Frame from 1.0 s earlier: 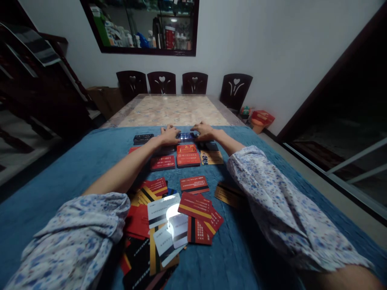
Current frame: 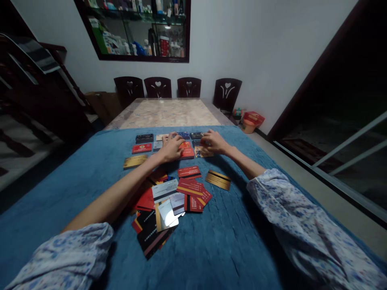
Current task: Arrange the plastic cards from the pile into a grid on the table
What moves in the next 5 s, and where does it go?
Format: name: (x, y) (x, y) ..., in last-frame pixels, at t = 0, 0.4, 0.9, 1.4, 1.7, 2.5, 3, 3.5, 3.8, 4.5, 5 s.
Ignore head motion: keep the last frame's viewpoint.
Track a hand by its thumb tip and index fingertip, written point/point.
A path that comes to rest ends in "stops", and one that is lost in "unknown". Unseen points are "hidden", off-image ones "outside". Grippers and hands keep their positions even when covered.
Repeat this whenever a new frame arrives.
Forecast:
gold plastic card: (218, 180) (218, 180) (218, 180) (218, 180) (218, 180) (219, 175) (220, 172) (220, 171) (218, 170) (222, 170) (215, 170)
left hand: (183, 149)/(186, 144) (190, 160)/(195, 154) (203, 175)/(209, 171) (207, 183)/(215, 179) (208, 182)/(215, 181) (205, 176)/(210, 180) (206, 173)/(209, 178) (206, 173)/(209, 177) (204, 174)/(209, 177) (207, 168)/(213, 166) (205, 167)/(210, 168)
right hand: (204, 146)/(202, 146) (211, 157)/(210, 159) (219, 175)/(217, 173) (220, 189)/(218, 179) (222, 187)/(218, 180) (226, 177)/(222, 176) (229, 176)/(225, 174) (229, 174)/(227, 173) (229, 171)/(226, 170) (227, 164)/(221, 164) (217, 168)/(214, 168)

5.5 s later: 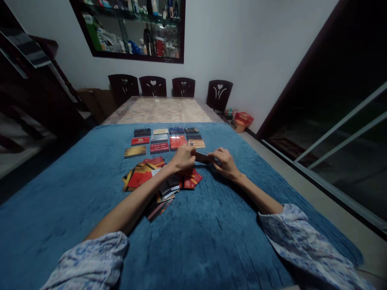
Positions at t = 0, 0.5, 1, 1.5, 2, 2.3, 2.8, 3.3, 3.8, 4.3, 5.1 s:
gold plastic card: (203, 158) (202, 160) (202, 160) (202, 158) (200, 159) (191, 157) (172, 156) (155, 151) (144, 151) (137, 150) (134, 152)
left hand: (192, 157)/(195, 157) (192, 161)/(200, 157) (192, 161)/(199, 156) (194, 164)/(197, 155) (192, 164)/(194, 158) (184, 164)/(186, 158) (163, 162)/(168, 156) (149, 160)/(153, 151) (138, 157)/(143, 150) (129, 157)/(134, 148) (126, 159)/(132, 153)
right hand: (210, 159)/(205, 158) (210, 160)/(206, 157) (210, 165)/(206, 154) (207, 165)/(206, 152) (206, 165)/(203, 154) (199, 164)/(196, 153) (180, 162)/(177, 152) (166, 159)/(164, 151) (156, 156)/(154, 150) (147, 155)/(147, 150) (145, 155)/(144, 152)

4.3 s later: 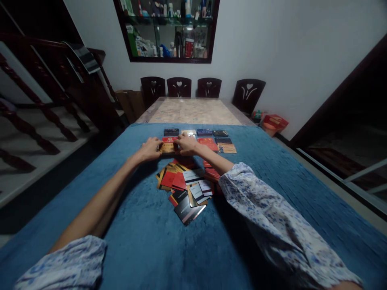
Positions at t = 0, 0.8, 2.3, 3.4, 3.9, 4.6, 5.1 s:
left hand: (160, 153)/(164, 145) (157, 156)/(162, 149) (159, 156)/(162, 147) (175, 152)/(177, 151) (196, 166)/(201, 162) (206, 178)/(210, 177) (208, 178)/(207, 180)
right hand: (177, 153)/(176, 148) (174, 154)/(172, 150) (176, 151)/(176, 148) (211, 156)/(211, 157) (224, 168)/(222, 166) (224, 184)/(220, 176) (224, 184)/(220, 179)

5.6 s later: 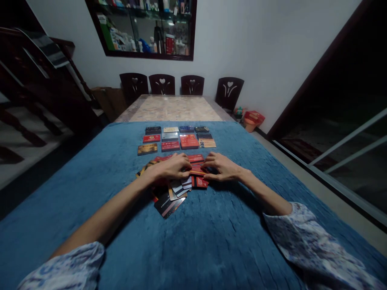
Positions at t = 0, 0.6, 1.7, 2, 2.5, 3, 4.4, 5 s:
red card with gold stripe: (197, 170) (196, 164) (194, 159) (194, 159) (195, 158) (196, 158) (187, 156) (177, 150)
right hand: (202, 178)/(203, 174) (204, 164)/(201, 164) (205, 164)/(199, 155) (205, 164)/(199, 152) (204, 164)/(200, 150) (205, 164)/(201, 151) (195, 162)/(191, 152) (186, 156)/(182, 147)

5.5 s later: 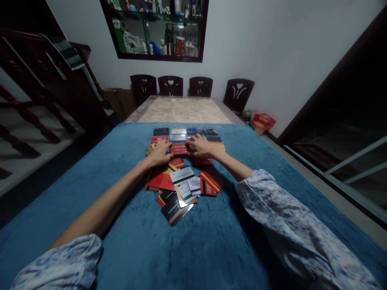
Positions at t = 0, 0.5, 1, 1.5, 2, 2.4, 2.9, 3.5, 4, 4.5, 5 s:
left hand: (171, 155)/(173, 147) (170, 153)/(172, 145) (171, 153)/(173, 147) (170, 152)/(172, 148) (170, 153)/(172, 149) (169, 153)/(172, 150) (169, 153)/(173, 145) (171, 151)/(174, 144) (172, 160)/(176, 156) (172, 175)/(177, 175) (175, 183)/(178, 180)
right hand: (189, 154)/(186, 147) (187, 151)/(183, 145) (186, 152)/(185, 147) (187, 152)/(186, 149) (187, 153)/(186, 150) (187, 153)/(186, 150) (187, 153)/(184, 147) (187, 149)/(184, 143) (193, 157)/(189, 158) (192, 169)/(186, 167) (192, 176)/(184, 172)

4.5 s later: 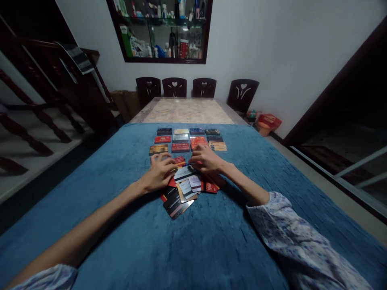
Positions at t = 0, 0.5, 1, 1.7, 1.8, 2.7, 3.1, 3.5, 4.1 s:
silver plastic card: (184, 172) (184, 172) (183, 171) (181, 168) (181, 165) (179, 162) stops
left hand: (174, 172)/(179, 172) (177, 180)/(180, 178) (175, 182)/(176, 181) (170, 171)/(177, 172) (169, 168)/(176, 168) (167, 168)/(173, 160) (167, 168)/(173, 157) (170, 169)/(173, 157) (171, 170)/(176, 157)
right hand: (193, 167)/(188, 165) (193, 174)/(186, 170) (193, 176)/(185, 169) (188, 168)/(184, 167) (188, 165)/(184, 164) (191, 164)/(182, 156) (191, 165)/(182, 154) (189, 167)/(184, 154) (189, 168)/(183, 156)

